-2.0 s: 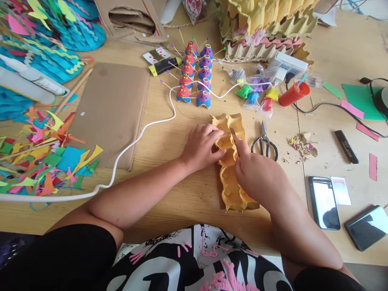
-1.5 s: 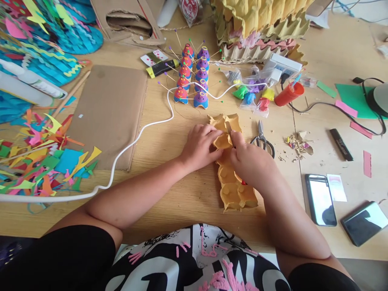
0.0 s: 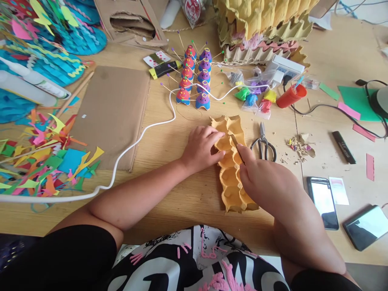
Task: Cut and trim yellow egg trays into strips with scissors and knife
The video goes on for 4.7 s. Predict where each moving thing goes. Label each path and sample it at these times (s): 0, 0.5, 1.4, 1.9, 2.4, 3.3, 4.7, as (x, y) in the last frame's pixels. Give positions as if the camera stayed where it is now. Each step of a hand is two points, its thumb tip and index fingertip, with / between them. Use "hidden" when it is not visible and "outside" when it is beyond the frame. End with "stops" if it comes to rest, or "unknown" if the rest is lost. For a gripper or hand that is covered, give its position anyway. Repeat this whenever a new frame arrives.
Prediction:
red utility knife: (235, 143) (234, 140) (233, 139) (232, 135) (232, 136) (231, 132) (235, 146)
right hand: (244, 165)/(241, 147) (241, 162)/(240, 144) (241, 160)/(239, 142) (237, 158)/(236, 140) (239, 157)/(237, 140) (237, 152)/(235, 137) (244, 166)/(241, 147)

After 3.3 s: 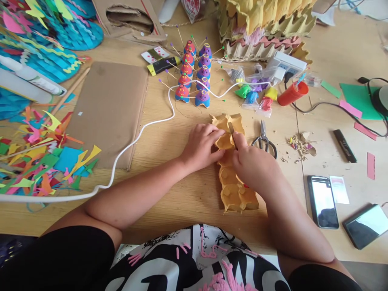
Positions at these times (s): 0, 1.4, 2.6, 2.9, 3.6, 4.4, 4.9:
red utility knife: (232, 130) (236, 145) (234, 137) stops
right hand: (237, 151)/(235, 135) (245, 165)/(241, 145) (241, 160)/(239, 141) (242, 160)/(239, 141) (242, 163)/(238, 141) stops

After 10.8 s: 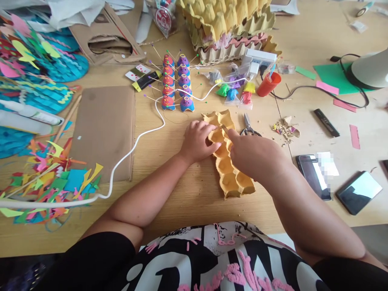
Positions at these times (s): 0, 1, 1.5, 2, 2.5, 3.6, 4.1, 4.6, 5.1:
red utility knife: (226, 131) (228, 134) (224, 131) (224, 129) (224, 129) (222, 128) (223, 128) (233, 139) (226, 134)
right hand: (237, 149)/(229, 132) (234, 147)/(229, 130) (231, 152)/(228, 131) (231, 149)/(228, 129) (230, 150)/(228, 131) (227, 145)/(226, 129) (226, 146)/(225, 129) (231, 142)/(227, 129) (236, 156)/(232, 136)

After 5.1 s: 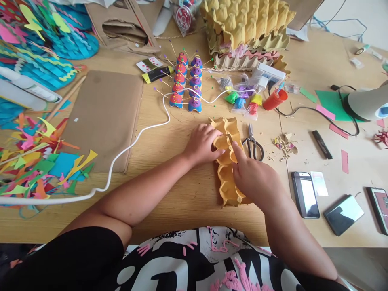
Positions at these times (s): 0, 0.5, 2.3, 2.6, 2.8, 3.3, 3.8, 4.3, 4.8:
red utility knife: (231, 141) (230, 137) (293, 149) (271, 161) (257, 170) (251, 168) (245, 166) (248, 167) (243, 170)
left hand: (223, 150)/(221, 136) (222, 150)/(220, 137) (221, 145)/(222, 141) (220, 144)/(223, 143) (221, 145)/(222, 143) stops
right hand: (238, 164)/(236, 144) (247, 152)/(233, 137) (266, 150)/(260, 132) unknown

